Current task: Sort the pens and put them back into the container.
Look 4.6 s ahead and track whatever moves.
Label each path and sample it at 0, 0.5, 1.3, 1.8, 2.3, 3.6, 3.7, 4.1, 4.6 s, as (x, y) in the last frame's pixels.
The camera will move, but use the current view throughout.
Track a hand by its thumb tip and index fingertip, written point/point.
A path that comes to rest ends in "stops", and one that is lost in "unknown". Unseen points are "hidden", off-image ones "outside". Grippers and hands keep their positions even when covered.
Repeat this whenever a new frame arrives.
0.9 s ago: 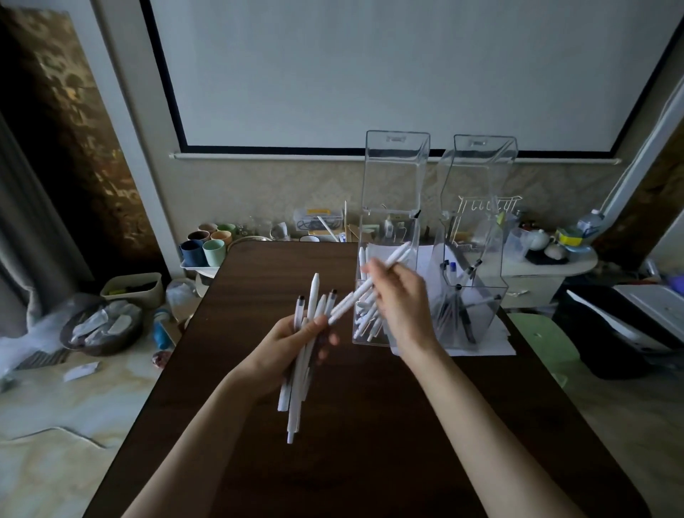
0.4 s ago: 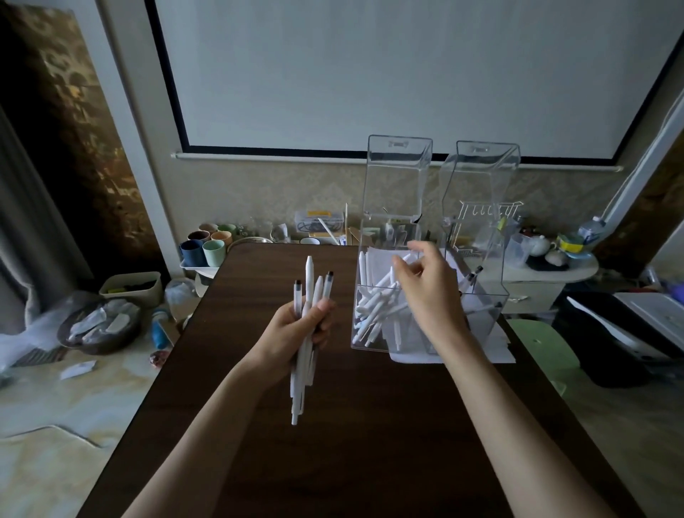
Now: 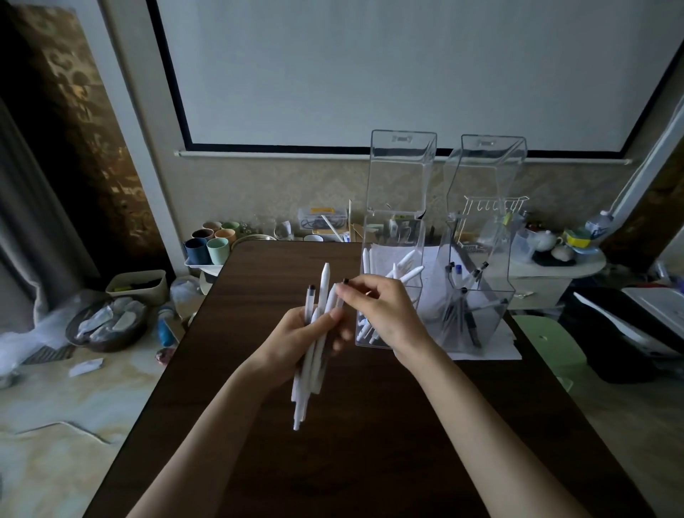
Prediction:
bunch of white pens: (314, 344) (342, 320) (367, 317) (368, 322) (358, 193) hidden hidden hidden hidden
translucent pen with black tip: (332, 323) (510, 238) hidden hidden hidden hidden hidden hidden hidden
translucent pen with black tip: (303, 337) (331, 319) (379, 302) (523, 228) (477, 279) hidden hidden hidden hidden
clear lidded container of white pens: (389, 294) (389, 294) (389, 294) (389, 294) (389, 294) (360, 304) (355, 306) (357, 300) (314, 269)
left hand: (344, 310)/(350, 330) (369, 286)/(363, 307) (399, 307)/(394, 298) (382, 280)/(382, 307) (359, 160)/(370, 179) (366, 336)/(339, 273) (362, 339)/(335, 274) (365, 338)/(337, 281) (326, 300)/(304, 273)
right hand: (337, 284)/(337, 296) (552, 211)/(544, 213) (378, 282)/(382, 290) (552, 204)/(544, 218) (489, 256)/(493, 268) (428, 186)/(416, 194) (421, 158)/(398, 176) (387, 272)/(400, 228) (318, 266)/(339, 239)

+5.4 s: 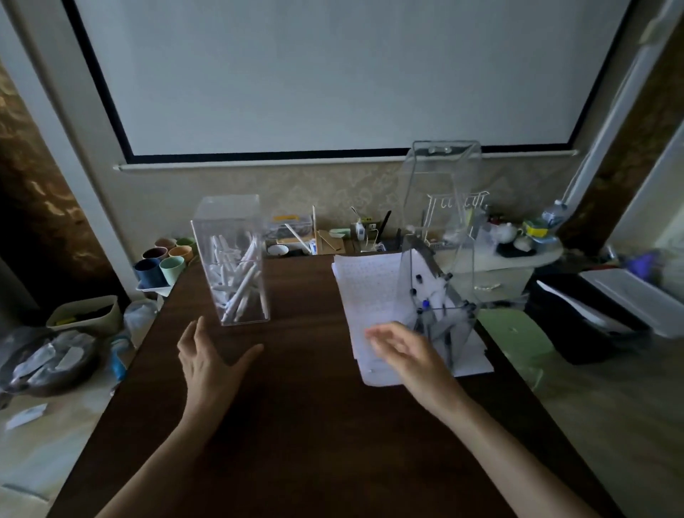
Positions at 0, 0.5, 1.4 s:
clear lidded container of dark pens: (438, 311) (435, 314) (411, 308)
left hand: (263, 348)/(203, 313) (454, 343)/(400, 278) (401, 341)/(382, 290)
right hand: (367, 339)/(358, 333) (494, 245)/(482, 247) (411, 318)/(432, 266)

